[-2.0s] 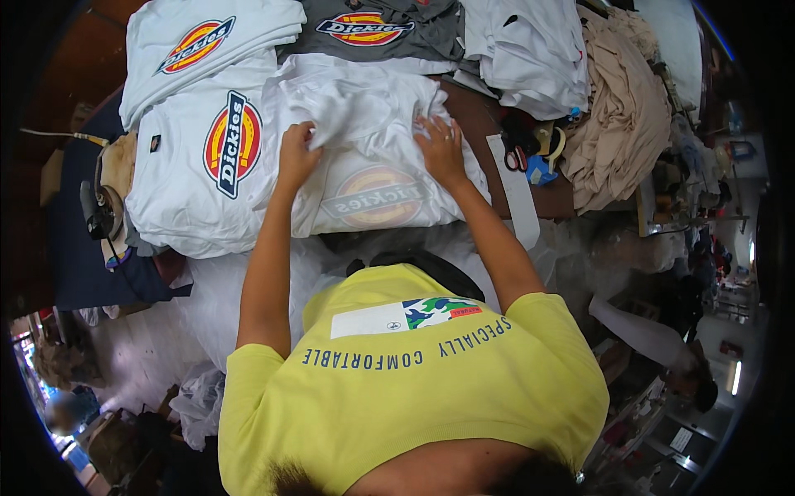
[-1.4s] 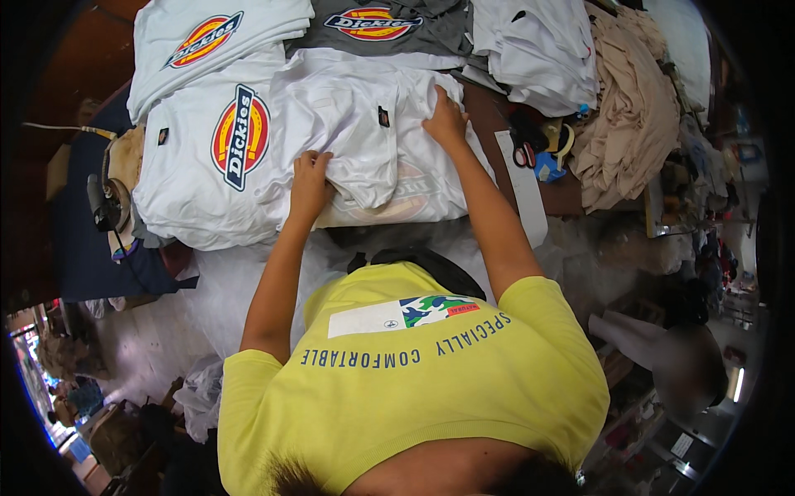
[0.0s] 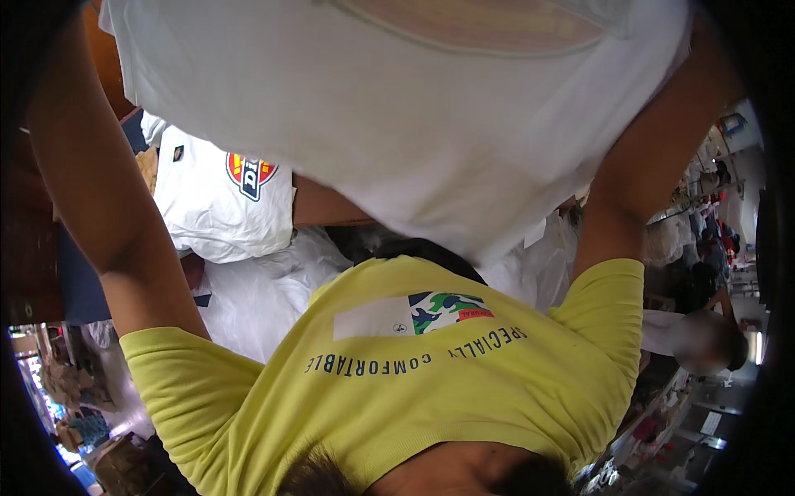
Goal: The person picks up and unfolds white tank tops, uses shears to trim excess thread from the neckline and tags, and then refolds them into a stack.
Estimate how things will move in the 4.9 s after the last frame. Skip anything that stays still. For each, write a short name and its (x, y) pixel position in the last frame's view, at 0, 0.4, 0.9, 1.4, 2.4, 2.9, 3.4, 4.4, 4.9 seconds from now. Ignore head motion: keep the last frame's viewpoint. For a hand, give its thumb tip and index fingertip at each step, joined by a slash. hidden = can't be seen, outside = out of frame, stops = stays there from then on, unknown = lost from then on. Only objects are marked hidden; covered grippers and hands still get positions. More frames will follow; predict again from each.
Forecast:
white Dickies tank top: (410, 99) (380, 156) (378, 145) (402, 142) (488, 164) (527, 143) (426, 140) (377, 152) (376, 137)
left hand: outside outside (280, 142)/(261, 129) (208, 135)/(210, 139) (374, 152)/(366, 126) (438, 215)/(426, 185) (270, 6)/outside (259, 204)/(255, 203) (277, 100)/(265, 100)

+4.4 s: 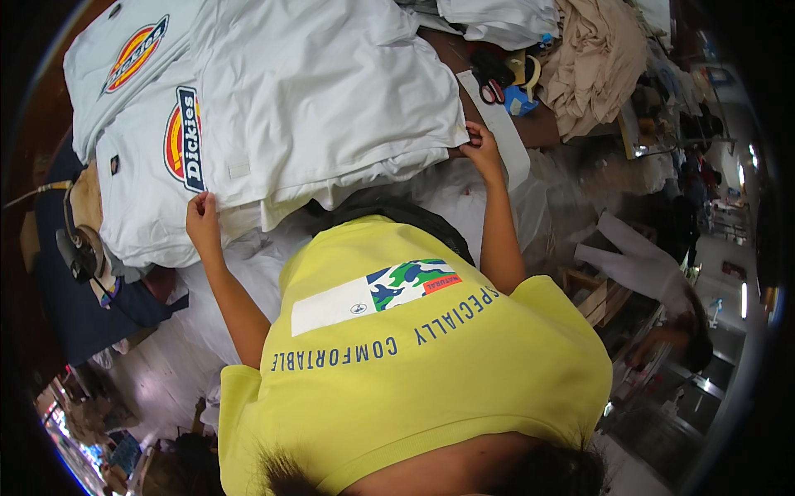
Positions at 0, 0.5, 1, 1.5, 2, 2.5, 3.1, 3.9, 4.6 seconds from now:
white Dickies tank top: (329, 105) (328, 83) (327, 61) (377, 31) (342, 20) (392, 15) (496, 64) outside outside
white Dickies tank top: (311, 201) (311, 201) (311, 201) (311, 201) (311, 201) (311, 201) (311, 201) (311, 201) (332, 113)
left hand: (210, 193)/(206, 193) (207, 73)/(194, 75) (142, 53)/(152, 53) (93, 136)/(125, 112) (72, 65)/(89, 54) unknown
right hand: (462, 147)/(465, 124) (429, 50)/(435, 45) (459, 5)/(444, 7) (528, 43)/(492, 32) outside (654, 47)/(655, 28) (556, 3)/outside unknown

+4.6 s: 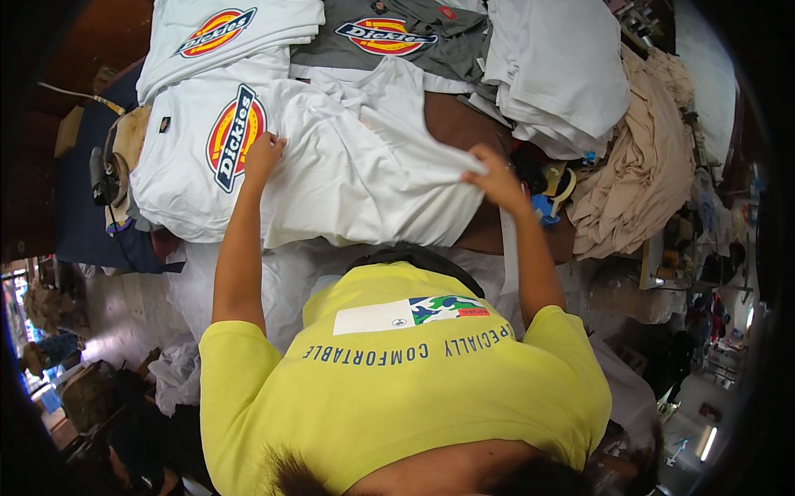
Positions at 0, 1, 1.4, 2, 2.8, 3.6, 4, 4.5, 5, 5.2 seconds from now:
white Dickies tank top: (366, 167) (363, 124) (384, 126) (395, 122) (382, 126) (349, 115) (334, 120) (362, 140) (369, 144) (367, 144)
black-handled shears: (520, 190) (520, 190) (520, 190) (520, 190) (510, 195) (411, 194) (422, 203) (415, 213) stops
left hand: (281, 137)/(268, 137) (261, 158)/(257, 143) (364, 172)/(366, 162) (269, 99)/(255, 91) (325, 139)/(315, 143) (344, 139)/(345, 135) (362, 170)/(361, 154) (379, 201)/(369, 164) (381, 198)/(366, 165) (377, 192)/(361, 165)
right hand: (462, 180)/(467, 163) (475, 190)/(478, 173) (455, 191)/(465, 175) (445, 197)/(444, 185) (501, 211)/(510, 191) (413, 216)/(416, 189) (423, 230)/(429, 199) (412, 253)/(428, 211) (420, 241)/(429, 207) (422, 241)/(430, 207)

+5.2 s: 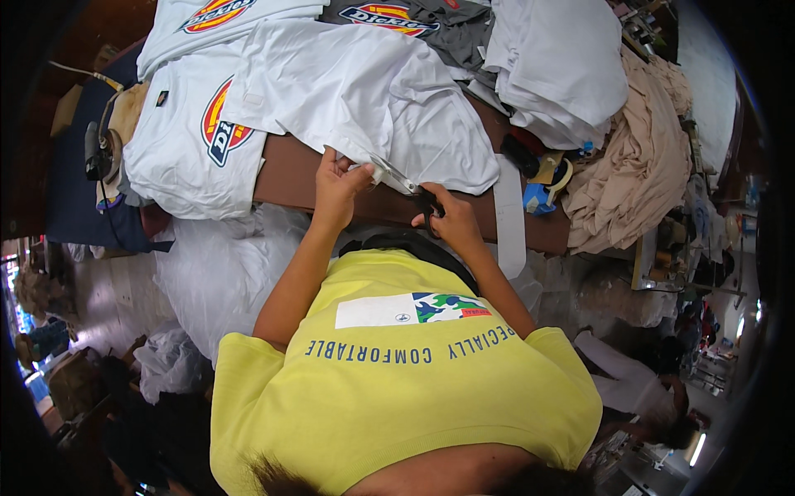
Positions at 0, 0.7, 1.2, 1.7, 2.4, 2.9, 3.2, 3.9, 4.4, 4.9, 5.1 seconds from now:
black-handled shears: (411, 188) (405, 184) (393, 171) (386, 164) (388, 162) (387, 155) (392, 159) (390, 157) (392, 149) (404, 175) (404, 173)
left hand: (371, 166)/(356, 140) (362, 160)/(344, 130) (358, 160)/(333, 128) (359, 158)/(328, 127) (359, 153)/(324, 128) (356, 145)/(318, 122) (359, 147)/(321, 122) (364, 151)/(327, 125) (370, 154)/(340, 128) (371, 158)/(360, 136) (370, 157)/(358, 133)
right hand: (415, 221)/(425, 186) (407, 219)/(417, 182) (396, 209)/(406, 171) (390, 202)/(402, 164) (391, 197)/(402, 164) (385, 192)/(402, 158) (388, 195)/(404, 164) (389, 188)/(400, 162) (379, 176)/(390, 149) (401, 205)/(416, 177) (401, 205)/(417, 174)

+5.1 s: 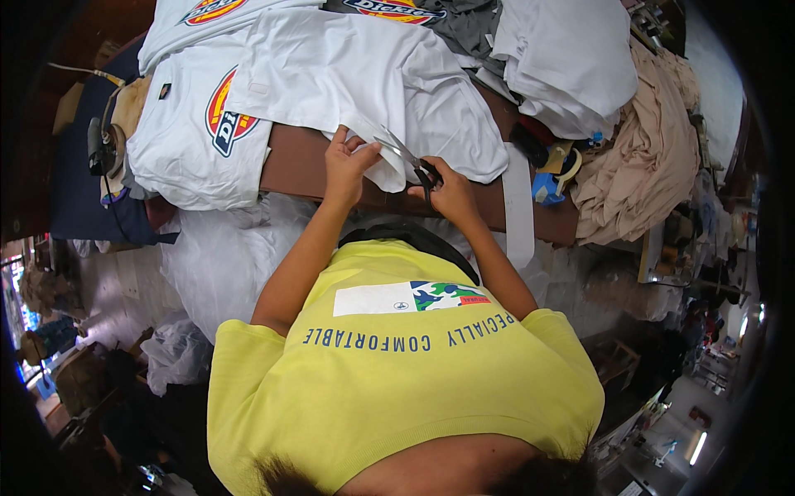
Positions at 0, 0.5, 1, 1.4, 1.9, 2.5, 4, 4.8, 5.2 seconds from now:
black-handled shears: (412, 161) (402, 153) (401, 153) (396, 148) (392, 143) (394, 146) (399, 160) (390, 153) (382, 143)
left hand: (378, 144)/(365, 121) (374, 144)/(359, 117) (364, 140)/(331, 116) (366, 140)/(330, 116) (360, 135)/(321, 108) (359, 134)/(320, 107) (351, 135)/(340, 119) (356, 136)/(338, 108) (353, 136)/(336, 110)
right hand: (409, 193)/(425, 162) (400, 183)/(414, 154) (400, 188)/(414, 155) (396, 180)/(408, 150) (390, 180)/(406, 147) (389, 182)/(407, 150) (402, 183)/(408, 159) (386, 183)/(403, 158) (378, 178)/(397, 146)

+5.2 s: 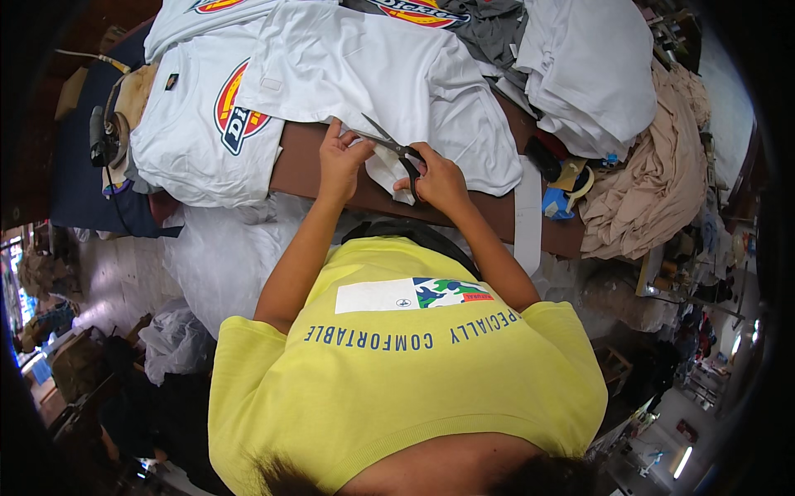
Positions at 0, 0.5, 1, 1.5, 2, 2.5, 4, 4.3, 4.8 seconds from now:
white Dickies tank top: (383, 87) (383, 87) (381, 87) (385, 88) (383, 88) (377, 90) (414, 132) (412, 134) (398, 132)
black-handled shears: (400, 150) (402, 154) (397, 147) (401, 149) (395, 141) (425, 150) (515, 168) (529, 174) (542, 193)
left hand: (371, 142)/(354, 113) (363, 133)/(349, 111) (366, 134)/(351, 110) (371, 135)/(350, 108) (371, 136)/(352, 108) (368, 133)/(351, 116) (368, 164)/(373, 138) (342, 158)/(340, 139) (270, 150)/(258, 139)
right hand: (394, 186)/(414, 154) (398, 185)/(417, 159) (390, 182)/(411, 152) (388, 185)/(412, 148) (387, 176)/(407, 144) (424, 176)/(435, 154) (496, 176)/(512, 168) (512, 193)/(532, 174) (529, 212)/(545, 198)

